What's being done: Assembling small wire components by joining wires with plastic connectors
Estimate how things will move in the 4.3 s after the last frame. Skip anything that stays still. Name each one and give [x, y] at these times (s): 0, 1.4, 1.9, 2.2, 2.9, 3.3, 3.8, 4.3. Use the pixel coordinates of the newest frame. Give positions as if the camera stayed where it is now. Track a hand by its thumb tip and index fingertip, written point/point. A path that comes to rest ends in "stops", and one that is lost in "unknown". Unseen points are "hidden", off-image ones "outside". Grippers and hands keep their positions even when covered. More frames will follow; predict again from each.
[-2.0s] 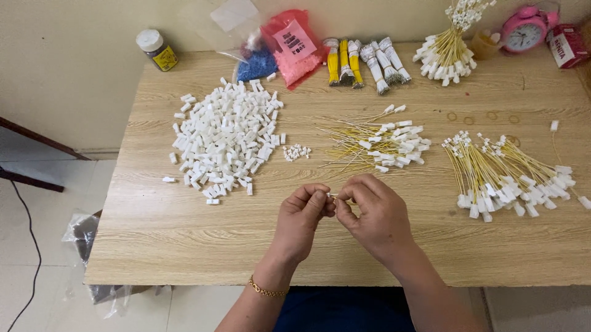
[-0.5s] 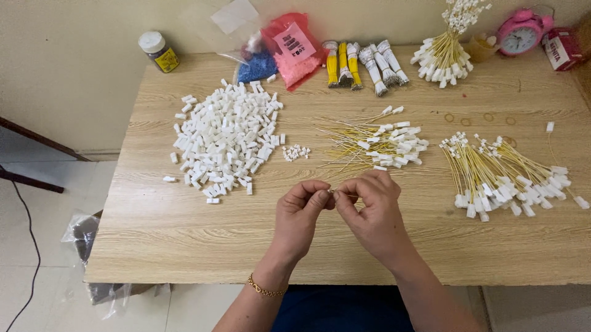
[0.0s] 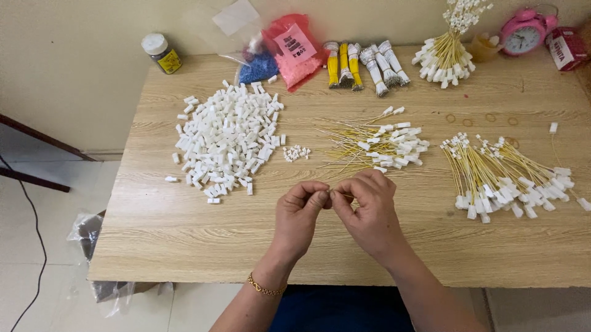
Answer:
yellow wire with white connector: [355, 196] [338, 203] [338, 203] [338, 203] [338, 203] hidden hidden hidden
yellow wire with white connector: hidden [346, 157] [343, 150] [343, 159] [333, 185] [333, 191] [345, 189] [358, 184]
left hand: [324, 191]/[326, 186] [299, 202]/[299, 194] [300, 202]/[301, 196] [295, 203]/[291, 189] [310, 194]/[311, 202] [309, 191]/[312, 193] [313, 197]/[314, 200] [310, 162]/[302, 159]
right hand: [332, 192]/[335, 200] [377, 160]/[379, 156] [361, 144]/[367, 145] [367, 159]/[373, 152] [348, 187]/[353, 175] [323, 186]/[321, 174] [333, 181]/[329, 183] [336, 180]/[335, 179]

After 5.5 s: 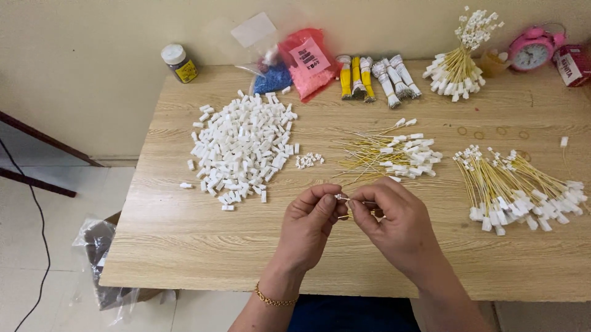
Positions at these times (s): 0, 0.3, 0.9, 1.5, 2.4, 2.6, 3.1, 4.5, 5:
right hand: [354, 203]/[352, 200] [355, 204]/[351, 203] [356, 205]/[355, 211] [355, 200]/[357, 208] [349, 205]/[346, 205] [349, 199]/[351, 202] [351, 197]/[357, 207] [346, 200]/[349, 203] [390, 185]/[395, 178]

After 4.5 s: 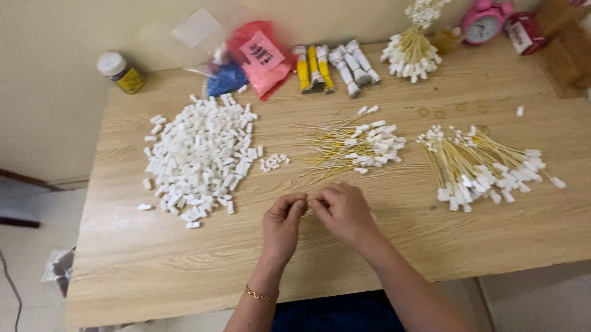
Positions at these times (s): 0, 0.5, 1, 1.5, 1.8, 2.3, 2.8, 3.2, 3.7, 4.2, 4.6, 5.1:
yellow wire with white connector: [335, 173] [335, 174] [338, 161] [341, 165] [349, 165] [318, 205] [328, 190] [327, 207] [328, 206] [343, 186] [341, 179] [340, 182]
left hand: [303, 201]/[306, 195] [297, 206]/[298, 199] [291, 200]/[289, 188] [296, 207]/[293, 194] [296, 210]/[292, 196] [319, 212]/[321, 203] [292, 204]/[298, 207] [301, 208]/[307, 211] [305, 211]/[305, 215] [318, 196]/[308, 194] [295, 166]/[284, 165] [302, 170]/[298, 172]
right hand: [311, 202]/[316, 205] [359, 177]/[363, 169] [369, 161]/[369, 154] [366, 165]/[367, 151] [371, 161]/[372, 151] [329, 203]/[327, 184] [364, 169]/[368, 157] [306, 207]/[305, 211] [312, 212]/[312, 213] [329, 182]/[327, 186] [326, 181]/[325, 181] [323, 184]/[323, 184]

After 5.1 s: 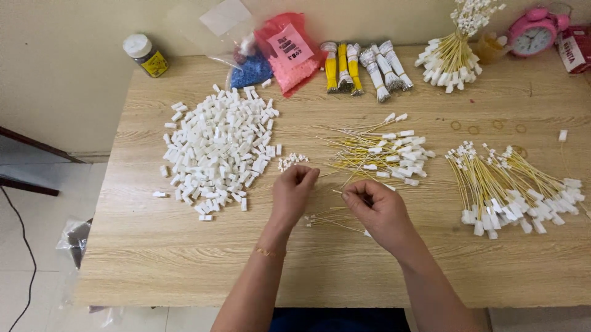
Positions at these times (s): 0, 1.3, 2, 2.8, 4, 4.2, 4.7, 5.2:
yellow wire with white connector: [364, 197] [360, 227] [359, 225] [377, 221] [379, 220] [379, 221] [364, 222] [341, 216]
left hand: [321, 176]/[317, 177] [325, 213]/[329, 212] [315, 209]/[322, 207] [319, 210]/[324, 207] [321, 211]/[327, 208] [322, 211]/[327, 210] [325, 210]/[329, 209] [305, 208]/[307, 205]
right hand: [344, 196]/[345, 196] [338, 226]/[339, 233] [334, 230]/[332, 229] [345, 224]/[346, 237] [349, 223]/[349, 234] [348, 226]/[350, 234] [342, 221]/[342, 232] [371, 202]/[375, 194]

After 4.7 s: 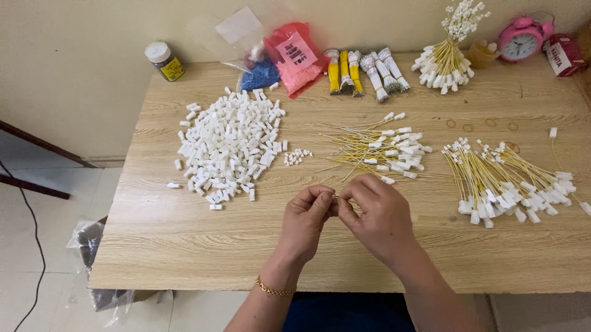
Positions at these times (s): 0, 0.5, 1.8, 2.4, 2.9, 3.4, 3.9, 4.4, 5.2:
yellow wire with white connector: [364, 200] [344, 205] hidden hidden hidden hidden hidden hidden hidden
yellow wire with white connector: hidden hidden [365, 184] [359, 201] [372, 188] [371, 182] [364, 191] [364, 206] [377, 204]
left hand: [329, 193]/[332, 192] [310, 196]/[312, 195] [331, 196]/[333, 194] [332, 201]/[333, 204] [320, 169]/[318, 163] [311, 156]/[308, 154] [322, 176]/[323, 167] [326, 193]/[331, 184] [335, 196]/[338, 196]
right hand: [344, 196]/[344, 204] [372, 191]/[375, 183] [389, 190]/[390, 179] [339, 201]/[339, 204] [356, 184]/[356, 186] [349, 179]/[349, 180] [345, 189]/[346, 189] [343, 202]/[344, 202] [349, 201]/[349, 208]

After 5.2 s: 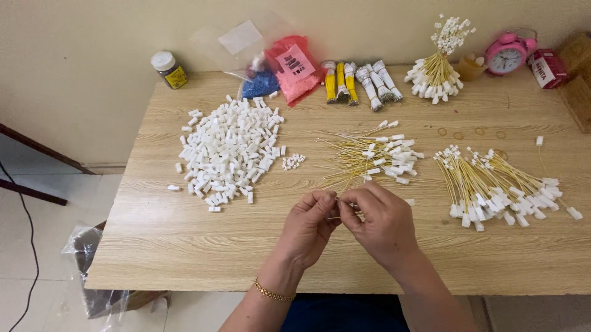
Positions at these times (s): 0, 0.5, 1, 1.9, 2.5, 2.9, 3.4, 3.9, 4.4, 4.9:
yellow wire with white connector: [369, 202] [354, 206] [354, 203] [356, 203] [353, 202] [350, 203] [342, 203] [342, 203] [342, 203] hidden
yellow wire with white connector: hidden hidden [375, 168] [375, 168] [375, 168] [375, 168] [376, 168] [376, 168] [379, 162] [343, 198]
left hand: [330, 196]/[333, 196] [318, 190]/[322, 187] [319, 192]/[323, 188] [324, 195]/[324, 189] [324, 195]/[324, 189] [323, 196]/[323, 191] [313, 202]/[313, 199] [310, 205]/[310, 200] [318, 201]/[309, 185] [335, 202]/[338, 200]
right hand: [342, 198]/[342, 205] [333, 202]/[328, 200] [336, 198]/[340, 201] [341, 199]/[346, 204] [337, 199]/[343, 204] [332, 202]/[338, 204] [392, 187]/[395, 180] [397, 184]/[403, 178] [405, 166]/[406, 161] [360, 201]/[355, 191]

